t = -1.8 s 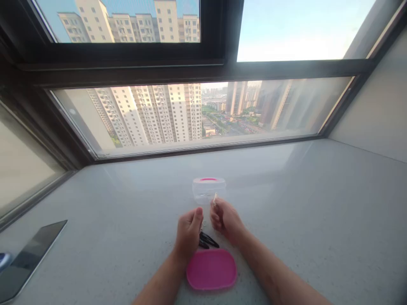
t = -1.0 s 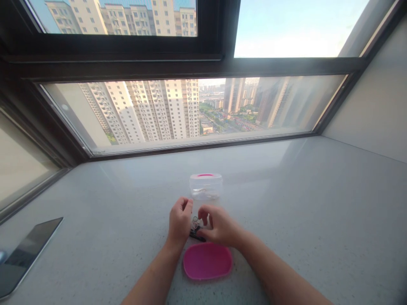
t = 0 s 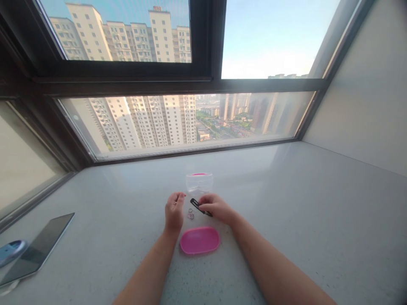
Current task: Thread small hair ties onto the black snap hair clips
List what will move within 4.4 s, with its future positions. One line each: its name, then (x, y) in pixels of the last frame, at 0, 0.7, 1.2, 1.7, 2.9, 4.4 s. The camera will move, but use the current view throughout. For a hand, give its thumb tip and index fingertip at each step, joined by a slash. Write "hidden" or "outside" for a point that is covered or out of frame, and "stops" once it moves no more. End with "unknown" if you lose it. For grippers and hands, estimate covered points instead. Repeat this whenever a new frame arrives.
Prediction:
black snap hair clip: (196, 204) (203, 197) (200, 198) (197, 200) (202, 196) (201, 199)
black snap hair clip: (206, 212) (199, 201) (188, 226) (188, 226) (182, 208) (182, 192)
left hand: (183, 194)/(187, 197) (196, 202)/(197, 202) (197, 202)/(196, 198) (182, 200)/(180, 202) (182, 207)/(180, 210) (182, 196)/(183, 199)
right hand: (199, 208)/(198, 207) (201, 201)/(202, 199) (198, 201)/(197, 205) (198, 201)/(195, 205) (202, 196)/(199, 201) (202, 203)/(196, 203)

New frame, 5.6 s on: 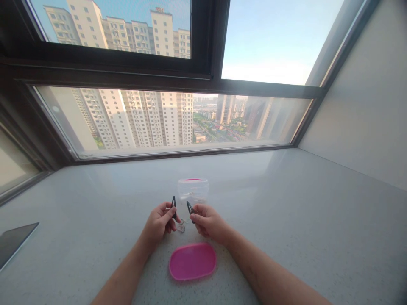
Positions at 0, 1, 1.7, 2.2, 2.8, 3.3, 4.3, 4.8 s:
right hand: (190, 216)/(192, 217) (190, 220)/(188, 215) (189, 221)/(193, 216) (189, 219)/(192, 218) (197, 204)/(195, 217) (192, 212)/(190, 215) stops

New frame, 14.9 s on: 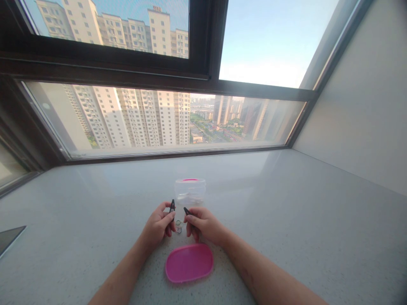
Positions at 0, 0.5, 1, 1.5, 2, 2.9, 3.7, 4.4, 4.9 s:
right hand: (186, 217)/(185, 222) (185, 217)/(185, 222) (185, 216)/(186, 223) (188, 213)/(189, 212) (187, 215)/(187, 214) stops

